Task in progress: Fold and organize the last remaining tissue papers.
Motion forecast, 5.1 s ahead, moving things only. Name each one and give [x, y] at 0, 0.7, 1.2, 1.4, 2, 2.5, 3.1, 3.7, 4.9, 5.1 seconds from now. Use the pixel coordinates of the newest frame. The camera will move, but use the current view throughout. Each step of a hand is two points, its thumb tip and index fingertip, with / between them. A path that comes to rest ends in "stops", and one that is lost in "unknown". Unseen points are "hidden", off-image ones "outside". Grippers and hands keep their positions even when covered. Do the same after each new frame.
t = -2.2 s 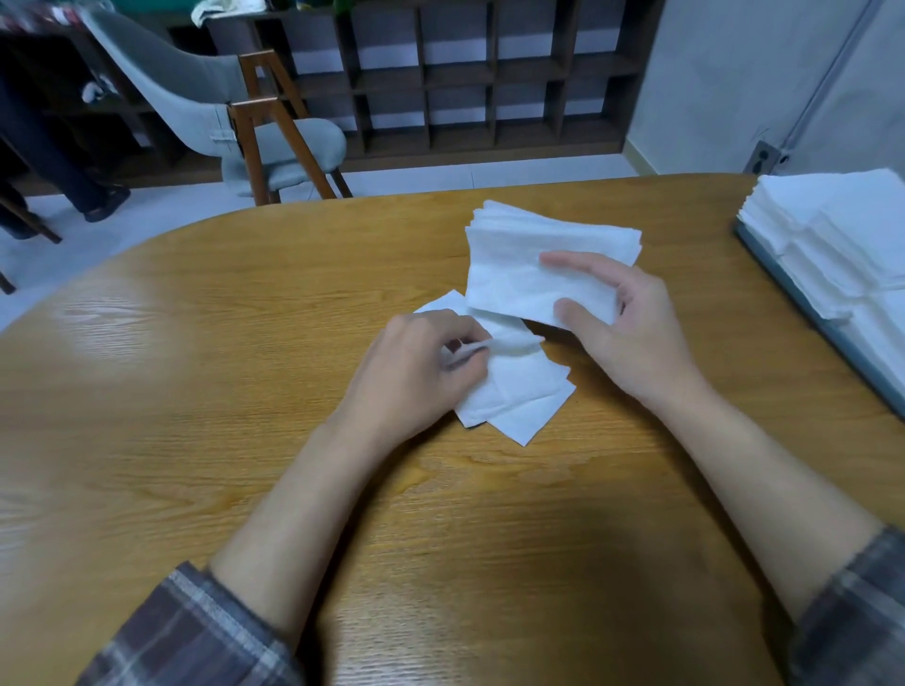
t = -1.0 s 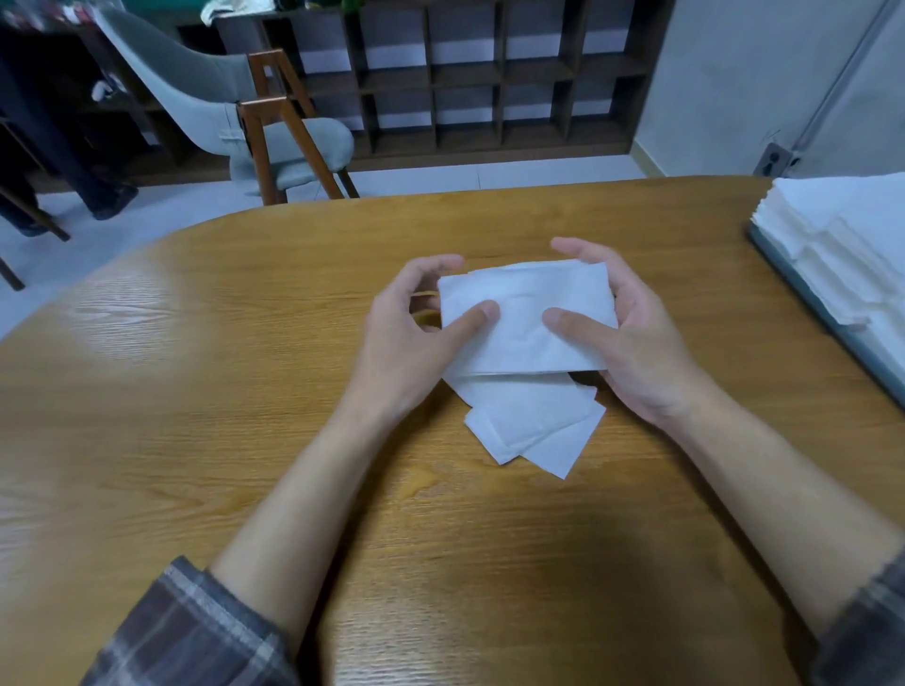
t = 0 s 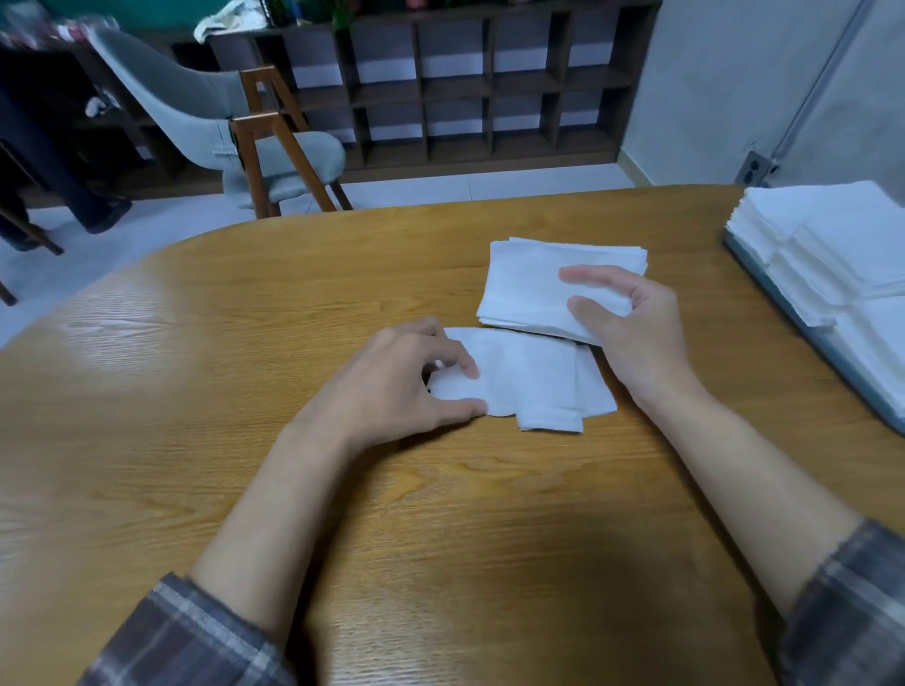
stack of white tissues: [560, 289] [540, 295] [522, 283] [516, 287] [494, 318] [532, 300] [508, 294] [502, 332] [545, 302] [543, 303]
white tissue sheet: [495, 371] [510, 373] [483, 338] [469, 340] [479, 323] hidden hidden hidden hidden hidden
white tissue sheet: hidden hidden [484, 431] [484, 431] [484, 431] [484, 431] [502, 403] [482, 344] hidden hidden
white tissue sheet: [552, 396] [552, 396] [552, 396] [552, 396] [552, 396] [552, 396] [552, 396] [552, 396] [525, 449] [530, 447]
left hand: [486, 408]/[476, 377] [478, 392]/[484, 387] [446, 321]/[449, 324] [431, 301]/[435, 304] [437, 299]/[454, 293] [488, 338]/[453, 327] [505, 366]/[479, 365] [460, 317]/[444, 290] [509, 413]/[519, 368] [496, 406]/[517, 358]
right hand: [577, 300]/[563, 277] [567, 314]/[539, 286] [555, 284]/[522, 286] [524, 315]/[511, 303] [520, 331]/[505, 321] [554, 297]/[590, 227] [533, 309]/[516, 319] [522, 329]/[512, 305] [575, 306]/[544, 296] [570, 307]/[542, 297]

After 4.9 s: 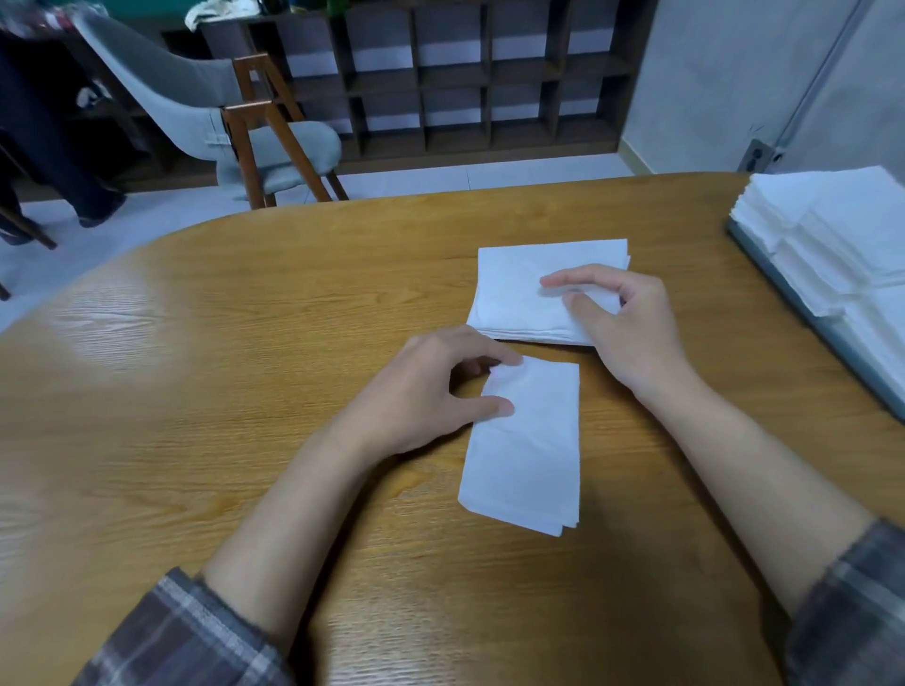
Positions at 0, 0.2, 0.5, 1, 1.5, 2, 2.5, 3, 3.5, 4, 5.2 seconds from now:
stack of white tissues: [546, 293] [543, 293] [540, 295] [542, 293] [538, 298] [539, 294] [531, 281] [499, 332] [501, 330] [484, 323] [529, 304]
white tissue sheet: [526, 444] [532, 442] [544, 472] [536, 457] [511, 461] [501, 409] [504, 350] [483, 335] hidden hidden hidden
white tissue sheet: hidden hidden hidden hidden hidden [505, 466] [505, 466] [505, 466] [505, 466] [505, 466] [502, 384]
left hand: [509, 407]/[518, 360] [496, 399]/[517, 350] [528, 412]/[520, 378] [497, 381]/[486, 374] [508, 402]/[513, 398] [481, 365]/[480, 364] [465, 312]/[460, 317] [457, 309]/[446, 285] [471, 293]/[443, 260] [457, 309]/[435, 260] [510, 379]/[498, 382]
right hand: [576, 296]/[545, 286] [571, 297]/[542, 287] [570, 301]/[541, 292] [568, 301]/[542, 290] [566, 303]/[539, 292] [559, 299]/[535, 289] [560, 267]/[533, 292] [516, 317]/[512, 287] [527, 315]/[541, 229] [534, 329]/[517, 299] [558, 311]/[533, 298]

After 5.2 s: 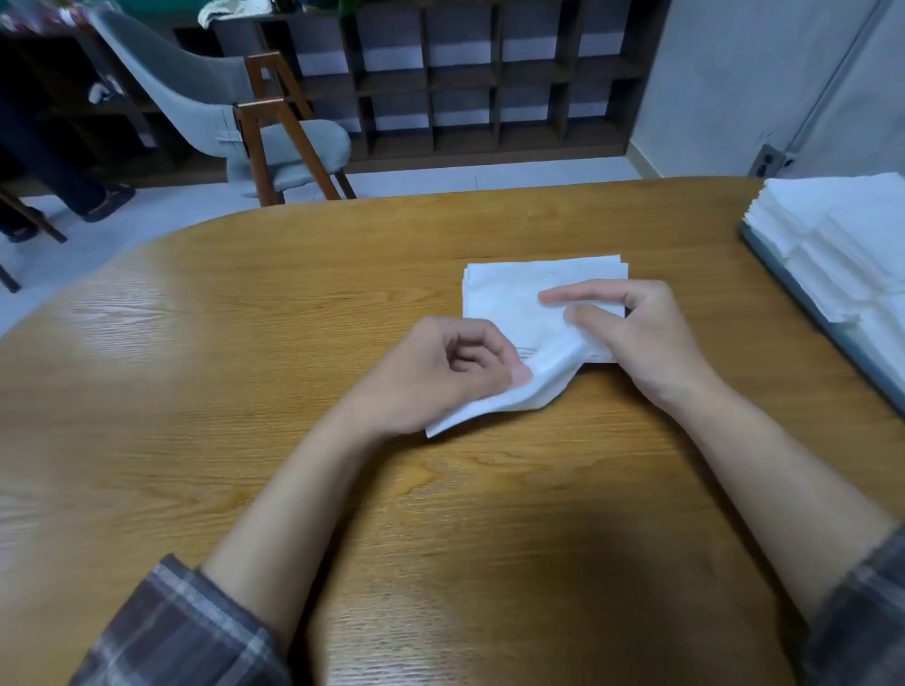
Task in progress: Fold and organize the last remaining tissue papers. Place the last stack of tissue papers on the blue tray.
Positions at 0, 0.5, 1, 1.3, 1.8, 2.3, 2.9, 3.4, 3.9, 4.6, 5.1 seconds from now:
stack of white tissues: [542, 304] [531, 308] [506, 354] [515, 322] [513, 327] [506, 336] [553, 319] outside outside outside outside
white tissue sheet: [520, 382] [505, 372] [505, 353] hidden hidden hidden hidden hidden hidden hidden hidden
left hand: [523, 379]/[511, 382] [478, 284]/[504, 340] [491, 325]/[473, 302] [484, 293]/[444, 269] [497, 316]/[464, 256] [461, 321]/[479, 312] [526, 321]/[521, 279] [826, 251]/[817, 217] outside outside outside/[904, 236]
right hand: [571, 312]/[546, 298] [540, 321]/[531, 319] [528, 341]/[518, 309] [544, 322]/[549, 244] [525, 320]/[568, 221] [530, 349]/[516, 304] [582, 332]/[577, 281] outside outside outside outside

